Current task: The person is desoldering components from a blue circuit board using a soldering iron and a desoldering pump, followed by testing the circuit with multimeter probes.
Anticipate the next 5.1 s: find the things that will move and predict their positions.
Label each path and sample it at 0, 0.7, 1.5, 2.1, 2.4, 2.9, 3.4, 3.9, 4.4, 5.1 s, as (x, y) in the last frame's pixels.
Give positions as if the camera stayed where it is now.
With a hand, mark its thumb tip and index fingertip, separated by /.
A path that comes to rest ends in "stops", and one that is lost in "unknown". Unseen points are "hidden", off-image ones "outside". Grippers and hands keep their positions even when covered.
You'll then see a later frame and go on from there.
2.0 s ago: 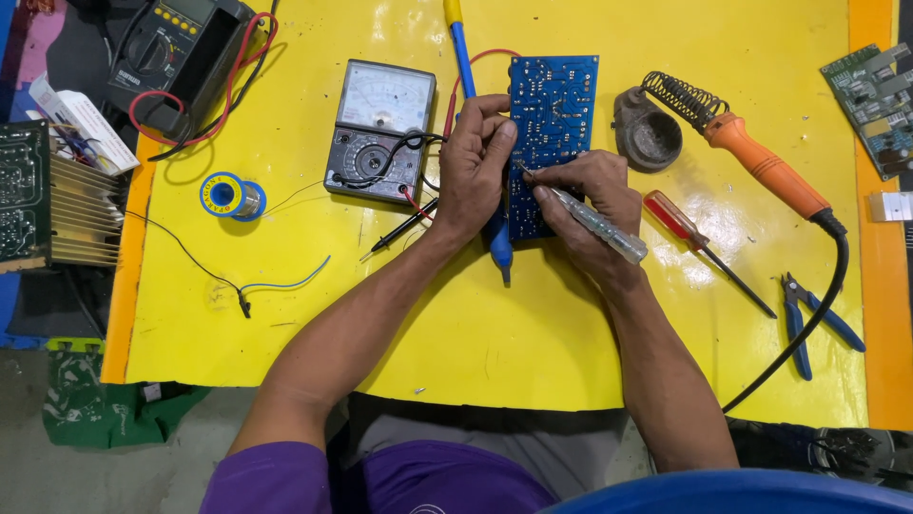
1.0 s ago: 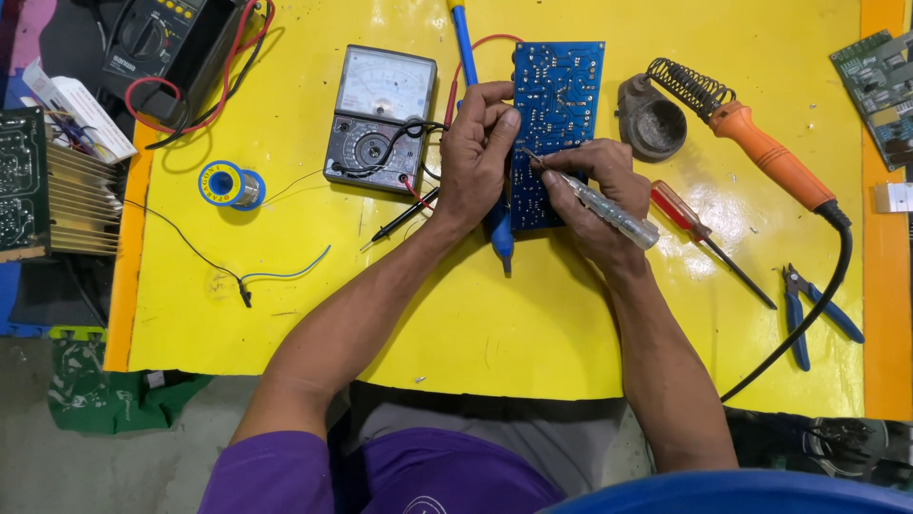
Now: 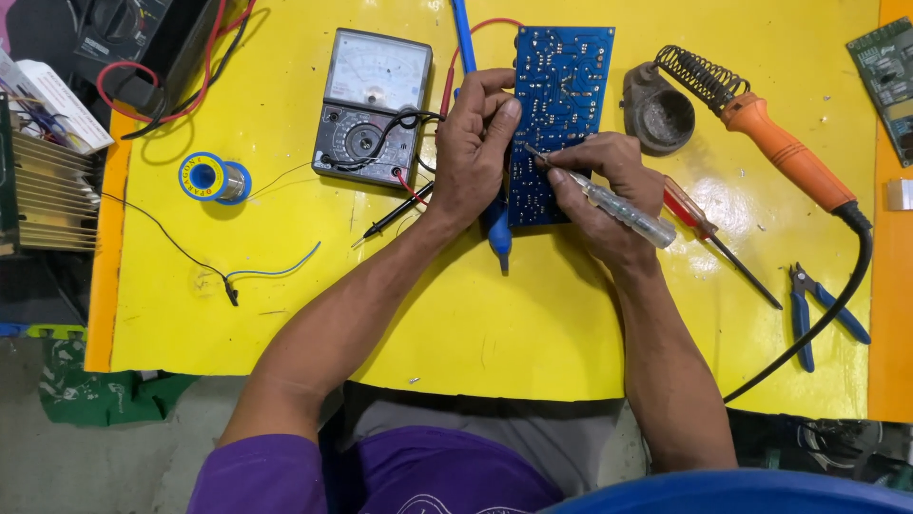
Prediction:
blue circuit board: (559, 123) (552, 127) (576, 131) (563, 137) (561, 132) (512, 99) (507, 145) (505, 126) (496, 121) (499, 121)
clear-handled tester screwdriver: (606, 200) (647, 189) (646, 167) (640, 166) (643, 163) (636, 177) (623, 172) (606, 172) (609, 185) (620, 182)
blue desoldering pump: (479, 128) (479, 128) (462, 114) (407, 83) (375, 82) (373, 91) stops
analog multimeter: (372, 107) (372, 107) (372, 107) (333, 96) (298, 92) stops
left hand: (516, 101)/(520, 85) (512, 99)/(519, 78) (516, 94)/(527, 99) (434, 116)/(437, 95) (475, 100)/(467, 95) (485, 95)/(501, 79) (504, 95)/(503, 95) (473, 62)/(479, 66) (465, 59)/(467, 65) (468, 57)/(468, 63)
right hand: (553, 167)/(555, 160) (606, 140)/(607, 121) (599, 134)/(599, 118) (587, 137)/(588, 133) (591, 137)/(592, 140) (585, 135)/(579, 156) (575, 144)/(583, 145) (573, 145)/(587, 139) (555, 166)/(558, 157) (575, 156)/(575, 148)

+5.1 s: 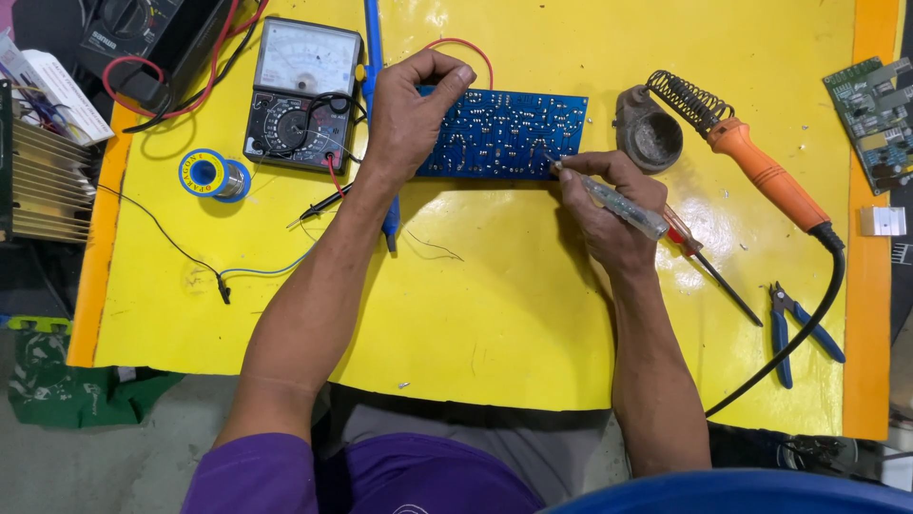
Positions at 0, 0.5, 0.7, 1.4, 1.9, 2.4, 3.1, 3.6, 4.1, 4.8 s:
clear-handled tester screwdriver: (611, 197) (607, 197) (604, 193) (607, 193) (607, 194) (604, 187) (610, 180) (592, 176) (593, 181) (592, 165)
left hand: (470, 72)/(469, 77) (471, 73)/(470, 79) (470, 73)/(471, 79) (469, 73)/(470, 80) (470, 74)/(471, 79) (472, 72)/(473, 80) (476, 79)/(479, 85) (499, 104)/(486, 81) (505, 182)/(495, 102) (494, 109)/(493, 106)
right hand: (568, 171)/(569, 163) (567, 167)/(567, 159) (564, 164)/(566, 153) (568, 162)/(567, 155) (564, 165)/(563, 155) (564, 158)/(567, 146) (585, 142)/(589, 124) (576, 143)/(586, 126) (583, 146)/(585, 131) (588, 119)/(589, 111)

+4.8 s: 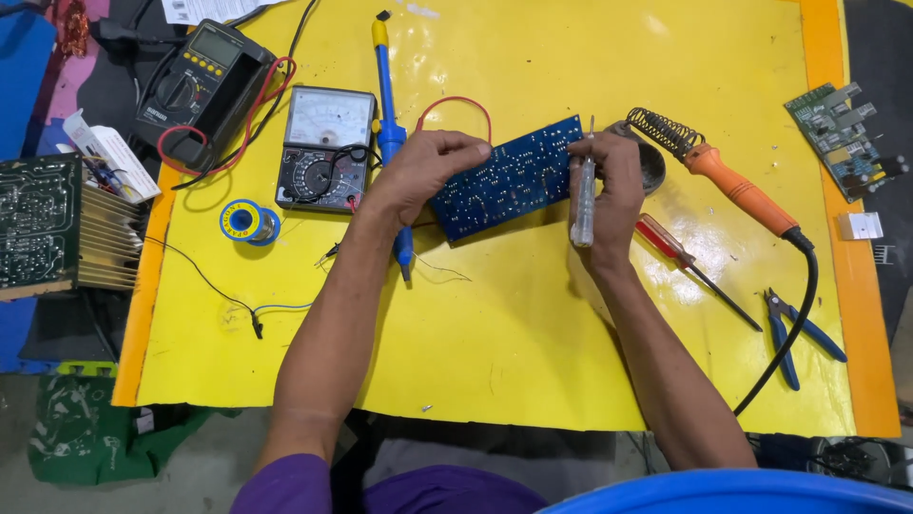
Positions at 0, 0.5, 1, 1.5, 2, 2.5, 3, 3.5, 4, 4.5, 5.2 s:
blue circuit board: (508, 177) (515, 152) (501, 135) (500, 116) (499, 116) (497, 117) (495, 116) (497, 116) (487, 119) (500, 127) (520, 132)
clear-handled tester screwdriver: (585, 193) (600, 174) (584, 169) (572, 175) (574, 177) (573, 182) (568, 185) (565, 187) (592, 186) (604, 175) (589, 176)
left hand: (495, 150)/(493, 148) (511, 142)/(513, 158) (488, 127)/(500, 150) (471, 106)/(492, 148) (455, 108)/(484, 116) (453, 110)/(483, 114) (452, 111)/(482, 112) (452, 111)/(482, 112) (450, 111)/(478, 138) (463, 117)/(468, 158) (495, 112)/(514, 163)
right hand: (577, 154)/(577, 147) (577, 139)/(581, 118) (541, 148)/(554, 134) (530, 170)/(532, 168) (532, 176)/(532, 174) (532, 183)/(529, 180) (526, 188)/(525, 181) (524, 192)/(522, 182) (546, 195)/(548, 198) (558, 168)/(557, 165) (550, 158)/(547, 153)

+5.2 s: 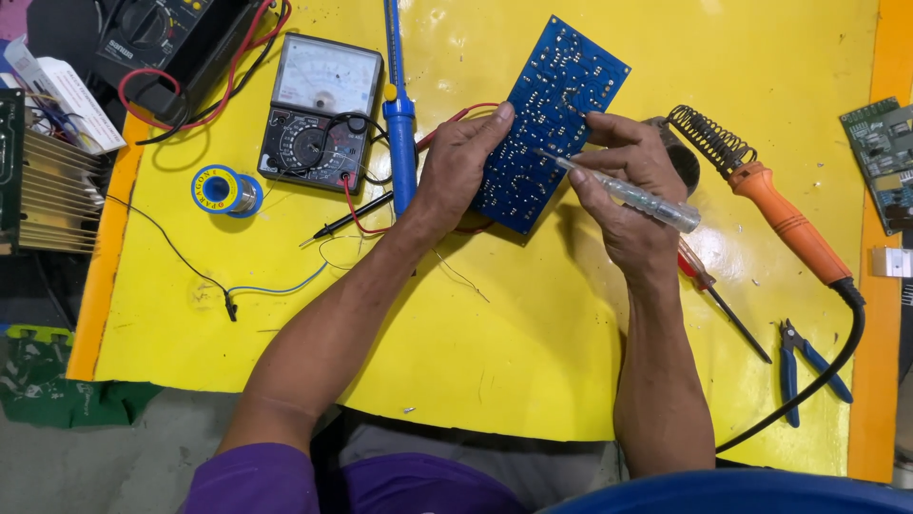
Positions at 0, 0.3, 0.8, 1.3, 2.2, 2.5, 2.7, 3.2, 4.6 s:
blue circuit board: (548, 126) (548, 125) (546, 123) (542, 120) (560, 121) (550, 115) (519, 111) (524, 163) (551, 168)
clear-handled tester screwdriver: (623, 190) (634, 188) (648, 188) (643, 190) (611, 198) (586, 227) (603, 215) (567, 216) hidden
blue desoldering pump: (399, 119) (399, 119) (399, 119) (399, 119) (399, 119) (399, 119) (399, 119) (399, 119) (422, 131)
left hand: (525, 104)/(538, 166) (519, 108)/(534, 160) (519, 104)/(541, 154) (513, 100)/(535, 151) (529, 130)/(524, 83) (549, 159)/(510, 67) (541, 142)/(507, 74) (485, 118)/(444, 69) (439, 154)/(405, 144)
right hand: (581, 164)/(577, 156) (590, 162)/(589, 156) (600, 159)/(604, 162) (594, 165)/(597, 167) (568, 160)/(570, 165) (544, 191)/(551, 161) (561, 183)/(559, 152) (591, 198)/(571, 169) (507, 222)/(584, 159)

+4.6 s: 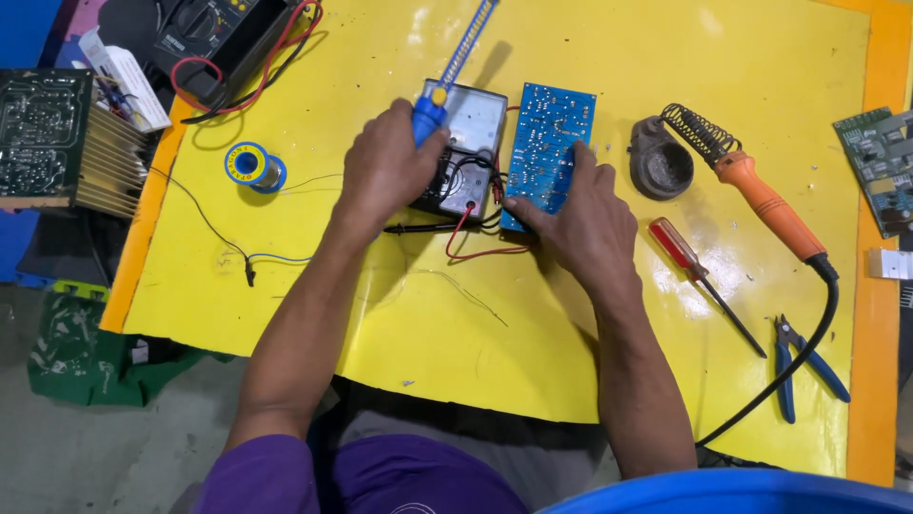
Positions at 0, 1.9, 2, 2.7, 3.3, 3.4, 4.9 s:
blue desoldering pump: (431, 114) (365, 86) stops
analog multimeter: (459, 150) hidden outside (427, 110) stops
black multimeter probe: (421, 228) (568, 301) (548, 299) (544, 250) (518, 193) (503, 142) (463, 79)
red multimeter probe: (498, 188) (490, 176) (489, 183) (498, 203) (531, 218) (515, 201) (501, 232)
right hand: (506, 202)/(579, 147) (556, 242)/(536, 235) (574, 243)/(543, 234) (562, 243)/(536, 223) (553, 189)/(560, 126) (562, 191)/(598, 128) (517, 196)/(498, 200)

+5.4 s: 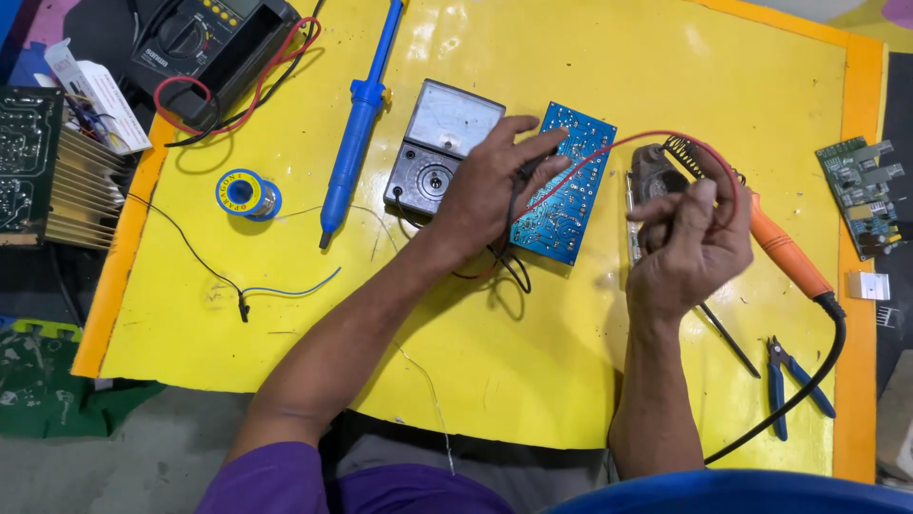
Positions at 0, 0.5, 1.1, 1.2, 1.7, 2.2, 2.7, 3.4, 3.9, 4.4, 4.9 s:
black multimeter probe: (522, 174) (512, 170) (500, 139) (499, 137) (505, 151) (505, 152) (504, 154) (537, 205) (545, 211) stops
red multimeter probe: (682, 228) (590, 207) (614, 219) (611, 220) (644, 186) (618, 182) (598, 182) stops
left hand: (556, 163)/(563, 130) (533, 163)/(541, 147) (523, 138)/(536, 117) (522, 136)/(536, 117) (526, 165)/(538, 148) (534, 151)/(533, 149) (530, 155)/(530, 152) (552, 188)/(548, 183) (558, 193)/(549, 180) stops
right hand: (702, 182)/(692, 159) (569, 199)/(580, 200) (682, 195)/(631, 157) (689, 192)/(622, 167) (629, 165)/(623, 162) (589, 171)/(597, 155) (568, 171)/(571, 162) (563, 173)/(565, 167) stops

